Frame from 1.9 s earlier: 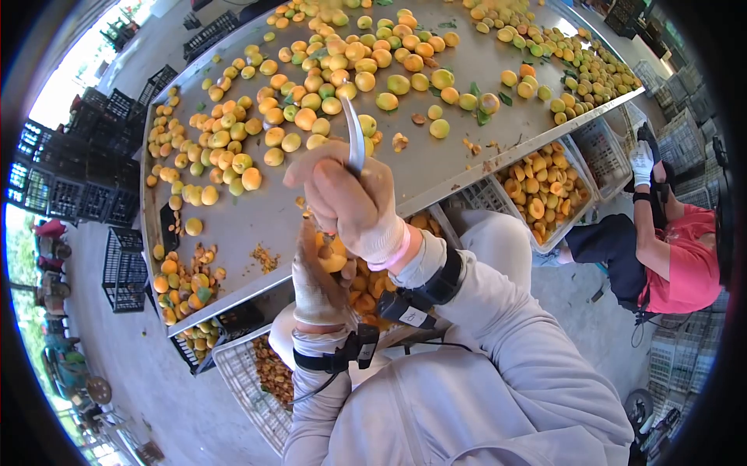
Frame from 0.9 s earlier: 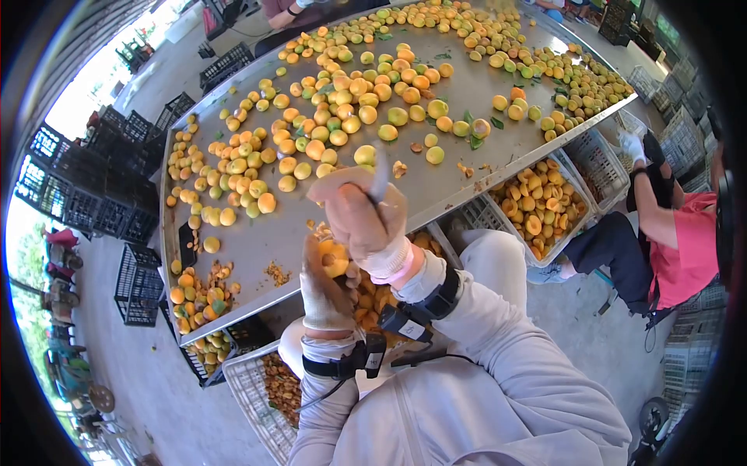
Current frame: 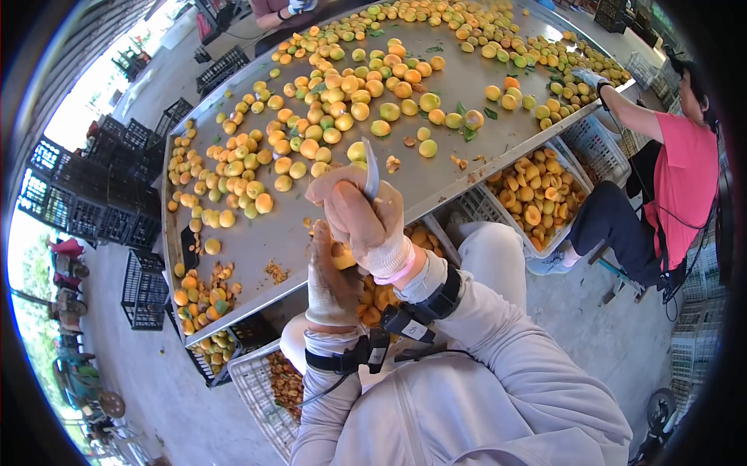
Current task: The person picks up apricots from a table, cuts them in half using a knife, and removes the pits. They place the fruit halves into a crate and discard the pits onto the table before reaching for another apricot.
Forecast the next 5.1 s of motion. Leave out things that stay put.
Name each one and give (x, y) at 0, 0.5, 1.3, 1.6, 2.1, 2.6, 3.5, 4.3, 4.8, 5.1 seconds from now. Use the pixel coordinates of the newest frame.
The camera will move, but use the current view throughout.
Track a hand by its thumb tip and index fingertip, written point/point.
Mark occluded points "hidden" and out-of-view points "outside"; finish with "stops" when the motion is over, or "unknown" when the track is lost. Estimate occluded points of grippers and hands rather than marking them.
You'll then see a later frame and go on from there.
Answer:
curved knife with red handle: (365, 206) (374, 191) (316, 185) (283, 305) (367, 172) (349, 173) (334, 184) (345, 267) (357, 188) (338, 236)
orange apricot half: (341, 254) (345, 261) (346, 264) (336, 240) (330, 259) (339, 270) (337, 275) (300, 245) (284, 234) (313, 220)
left hand: (320, 228)/(339, 223) (375, 257)/(347, 228) (362, 252)/(348, 228) (313, 238)/(335, 231) (299, 228)/(334, 239) (313, 233)/(349, 240) (334, 252)/(339, 226) (293, 245)/(311, 233) (257, 231)/(278, 216) (315, 219)/(324, 211)
right hand: (334, 188)/(315, 201) (349, 160)/(325, 176) (275, 196)/(273, 199) (262, 298)/(258, 292) (337, 140)/(310, 160) (325, 148)/(304, 164) (304, 167)/(289, 180) (309, 248)/(315, 266) (325, 191)/(330, 181) (328, 235)/(329, 230)

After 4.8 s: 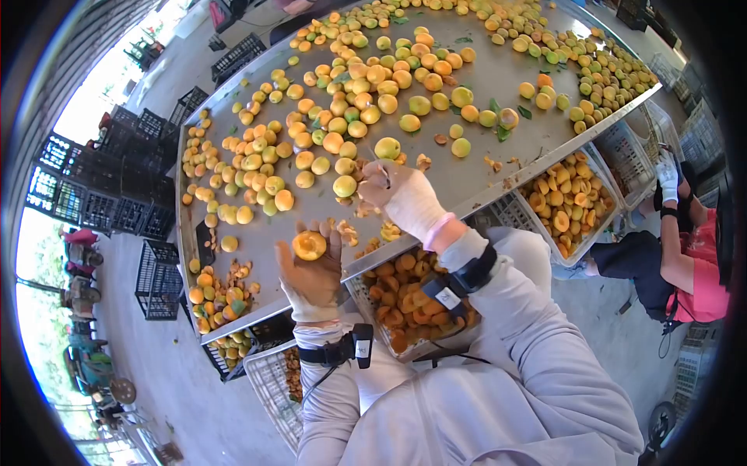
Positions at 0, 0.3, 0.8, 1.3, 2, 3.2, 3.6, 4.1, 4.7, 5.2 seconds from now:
curved knife with red handle: (391, 196) (369, 248) (409, 183) (452, 139) (400, 179) (399, 269) (412, 282) (413, 289) (417, 290) (410, 286)
orange apricot half: (309, 245) (341, 230) (403, 269) hidden hidden hidden hidden hidden hidden hidden
whole orange apricot with red blush: hidden hidden hidden (337, 135) (356, 167) (368, 244) (380, 267) (377, 265) (391, 280) (380, 276)
left hand: (279, 242)/(302, 225) (343, 229)/(353, 218) (373, 246)/(371, 236) (348, 133)/(325, 134) (337, 165)/(344, 155) (369, 267)/(357, 219) (387, 293)/(358, 231) (362, 280)/(369, 243) (392, 298)/(395, 261) (415, 303)/(369, 250)
right hand: (355, 199)/(360, 186) (358, 247)/(358, 241) (379, 170)/(384, 181) (440, 126)/(429, 131) (389, 193)/(390, 187) (387, 278)/(387, 271) (396, 293)/(393, 285) (395, 299)/(391, 292) (397, 291)/(392, 284) (392, 284)/(384, 268)

